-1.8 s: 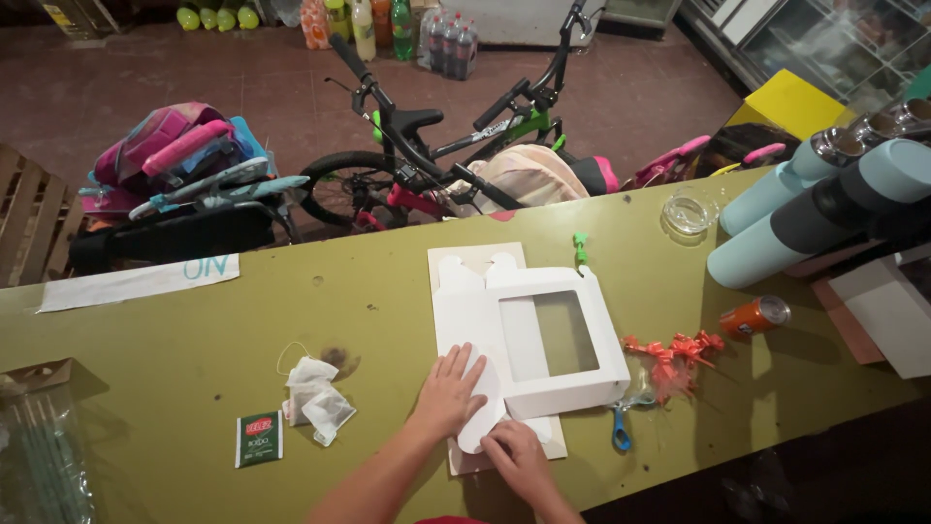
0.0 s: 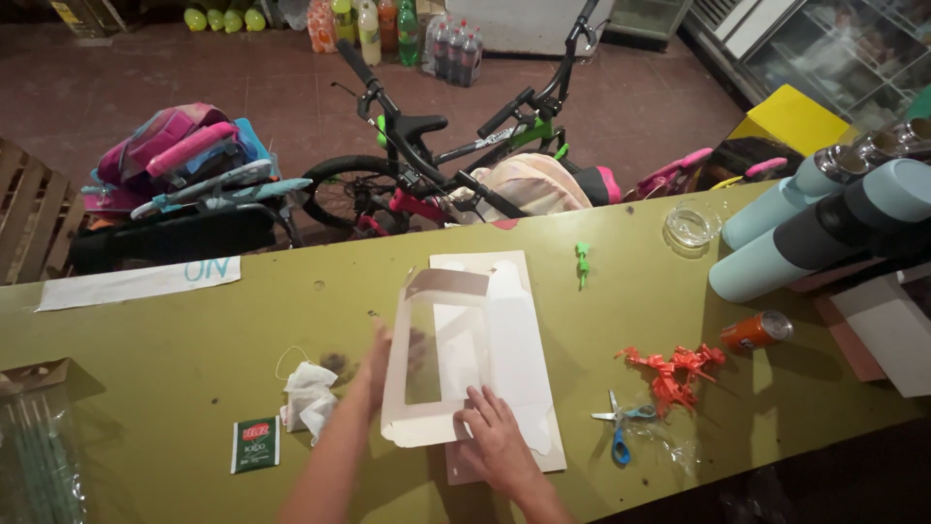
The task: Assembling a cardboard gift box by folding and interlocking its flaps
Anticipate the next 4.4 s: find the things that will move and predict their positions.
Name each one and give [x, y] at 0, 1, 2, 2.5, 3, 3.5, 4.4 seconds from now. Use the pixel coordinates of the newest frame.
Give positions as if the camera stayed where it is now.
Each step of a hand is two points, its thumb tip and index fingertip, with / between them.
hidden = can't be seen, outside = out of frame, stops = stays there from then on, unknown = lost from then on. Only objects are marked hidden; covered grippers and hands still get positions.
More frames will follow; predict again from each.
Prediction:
white cardboard gift box with window: [473, 364] [461, 361] stops
left hand: [391, 325]/[422, 334] [381, 336]/[374, 327] [505, 457]/[494, 393] [507, 461]/[482, 405] [488, 421]/[484, 414] [494, 447]/[486, 402] [429, 418]/[424, 419]
right hand: [460, 446]/[456, 424] [458, 399]/[480, 353] [487, 372]/[481, 343] [483, 336]/[477, 310] [480, 322]/[474, 298] [489, 350]/[479, 328] [483, 404]/[489, 402]

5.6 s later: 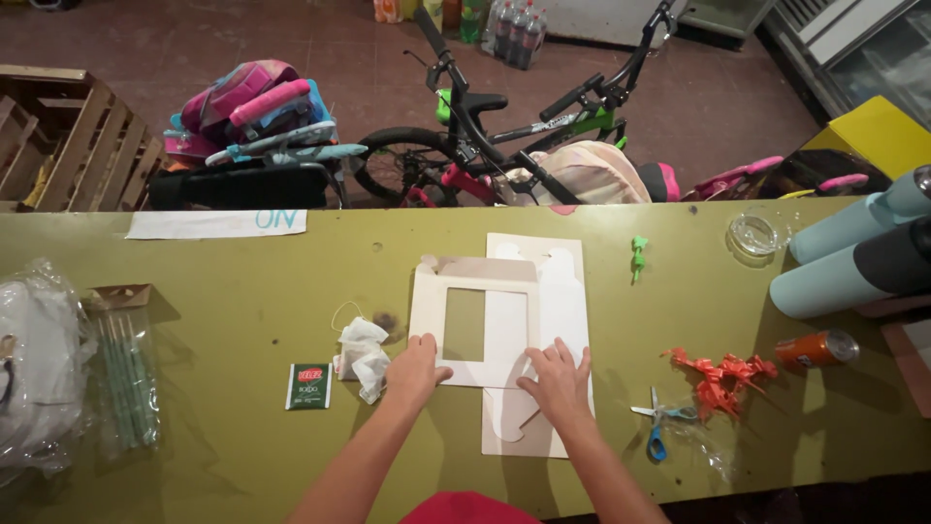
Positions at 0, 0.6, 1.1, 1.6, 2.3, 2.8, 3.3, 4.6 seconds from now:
white cardboard gift box with window: [502, 335] [513, 338] [509, 338] [510, 340] [506, 339] [511, 341] [513, 342] [540, 344]
left hand: [451, 374]/[431, 355] [497, 330]/[481, 260] [503, 321]/[480, 286] [482, 360]/[483, 296] [475, 372]/[465, 297] [438, 344]/[437, 335] [453, 358]/[442, 341] [496, 352]/[494, 333]
right hand: [519, 383]/[527, 354] [526, 381]/[531, 365] [523, 382]/[531, 362] [521, 384]/[529, 324] [514, 356]/[505, 300] [518, 387]/[511, 298] [517, 388]/[510, 298] [522, 396]/[553, 344]

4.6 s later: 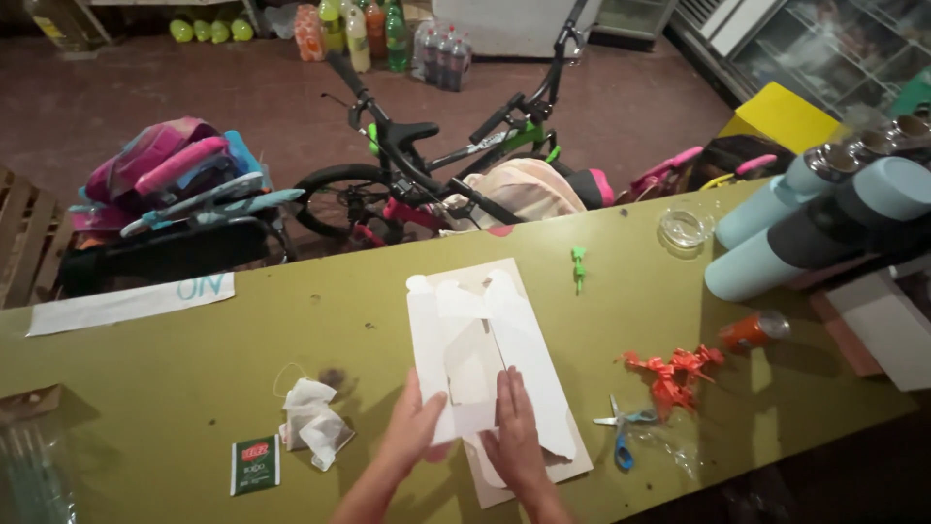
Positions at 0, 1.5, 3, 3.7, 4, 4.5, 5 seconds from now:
white cardboard gift box with window: [489, 376] [461, 408] [451, 439] [445, 439] [446, 439] [449, 452] [448, 457]
left hand: [443, 394]/[440, 373] [409, 447]/[386, 386] [383, 442]/[371, 406] [377, 443]/[365, 414] [376, 442]/[387, 422] [378, 451]/[367, 452] [387, 468]/[387, 436]
right hand: [481, 430]/[502, 373] [473, 479]/[464, 459] [504, 505]/[495, 492] [525, 501]/[518, 481] [527, 481]/[520, 463] [523, 475]/[552, 461] [520, 484]/[533, 442]

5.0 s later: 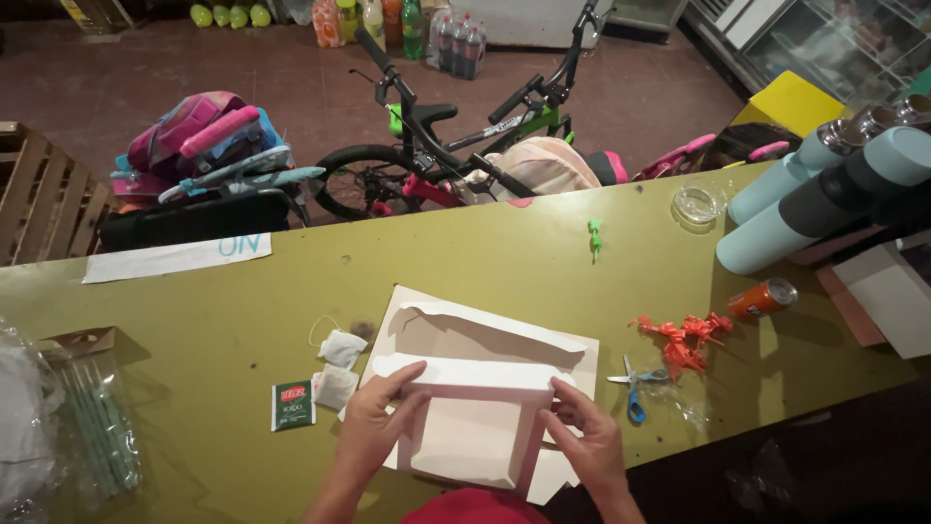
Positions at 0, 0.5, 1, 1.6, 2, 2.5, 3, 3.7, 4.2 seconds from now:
white cardboard gift box with window: [477, 390] [478, 395] [478, 394] [473, 398] [475, 388] [476, 360] [478, 338] [456, 346] [429, 342]
left hand: [422, 396]/[422, 370] [424, 410]/[428, 403] [431, 404]/[426, 402] [452, 344]/[441, 330] [442, 334]/[421, 318] [392, 374]/[367, 352] [490, 454]/[414, 369] [415, 386]/[396, 359] [383, 360]/[333, 363]
right hand: [543, 416]/[554, 380] [541, 434]/[547, 417] [548, 431]/[543, 426] [541, 378]/[542, 376] [540, 361]/[543, 361] [564, 338]/[564, 338] [570, 341]/[567, 342] [498, 406]/[498, 367] [564, 374]/[561, 345]

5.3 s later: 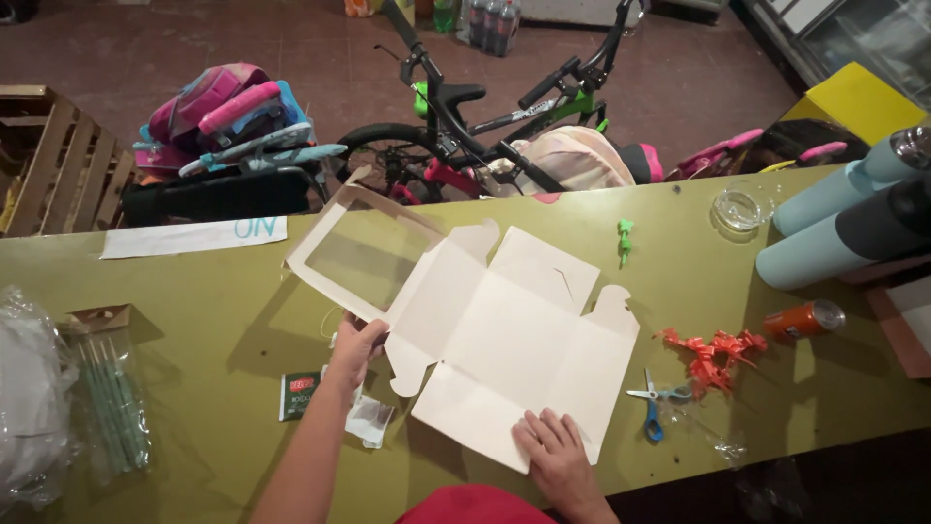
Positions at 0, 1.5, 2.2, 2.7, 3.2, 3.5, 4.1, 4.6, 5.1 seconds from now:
left hand: [389, 328]/[371, 310] [445, 352]/[427, 343] [439, 342]/[433, 339] [445, 354]/[441, 363] [452, 361]/[443, 354] [458, 354]/[445, 325] [470, 377]/[452, 331] [472, 359]/[464, 327] [459, 342]/[462, 329]
right hand: [532, 452]/[517, 424] [503, 418]/[496, 376] [489, 362]/[490, 355] [469, 318]/[490, 234] [485, 291]/[484, 263] [467, 305]/[477, 276] [484, 310]/[473, 291] stops

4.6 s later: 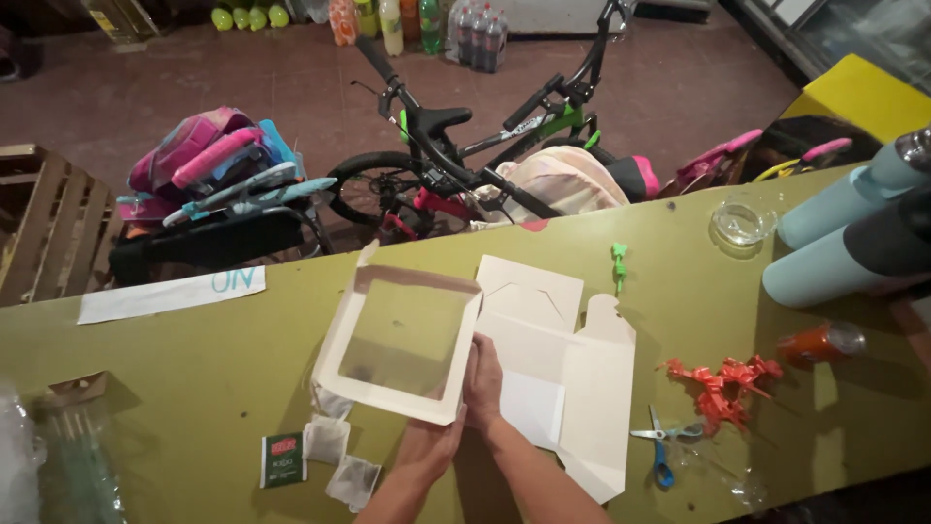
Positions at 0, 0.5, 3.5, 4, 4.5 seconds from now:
left hand: [463, 406]/[454, 370] [451, 384]/[454, 370] [417, 400]/[433, 381] [460, 391]/[446, 379] [459, 382]/[462, 355]
right hand: [473, 345]/[464, 336] [471, 346]/[463, 335] [480, 348]/[487, 332] [485, 364]/[476, 342] [531, 364]/[546, 338]

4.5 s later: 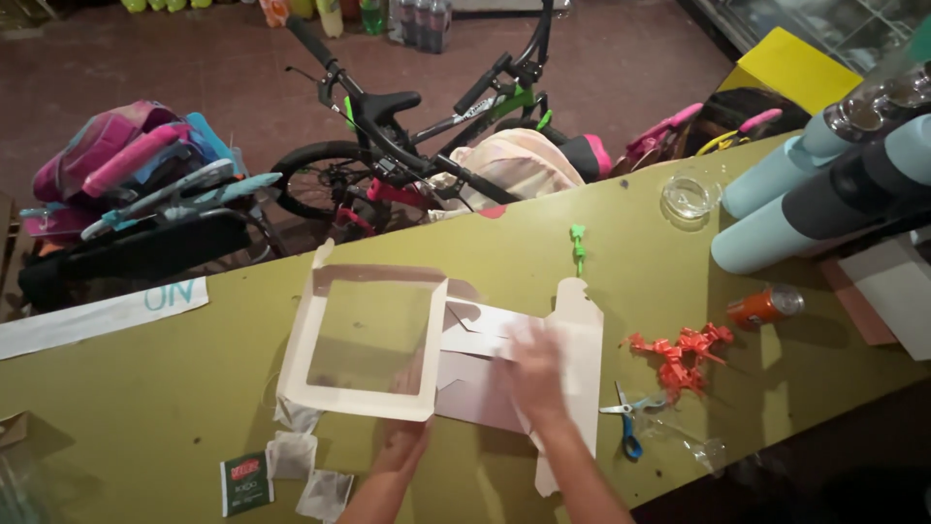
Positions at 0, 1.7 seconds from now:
white cardboard gift box with window: [441, 361] [408, 353]
left hand: [424, 384]/[425, 356] [402, 397]/[393, 388]
right hand: [496, 359]/[509, 331] [505, 391]/[515, 330]

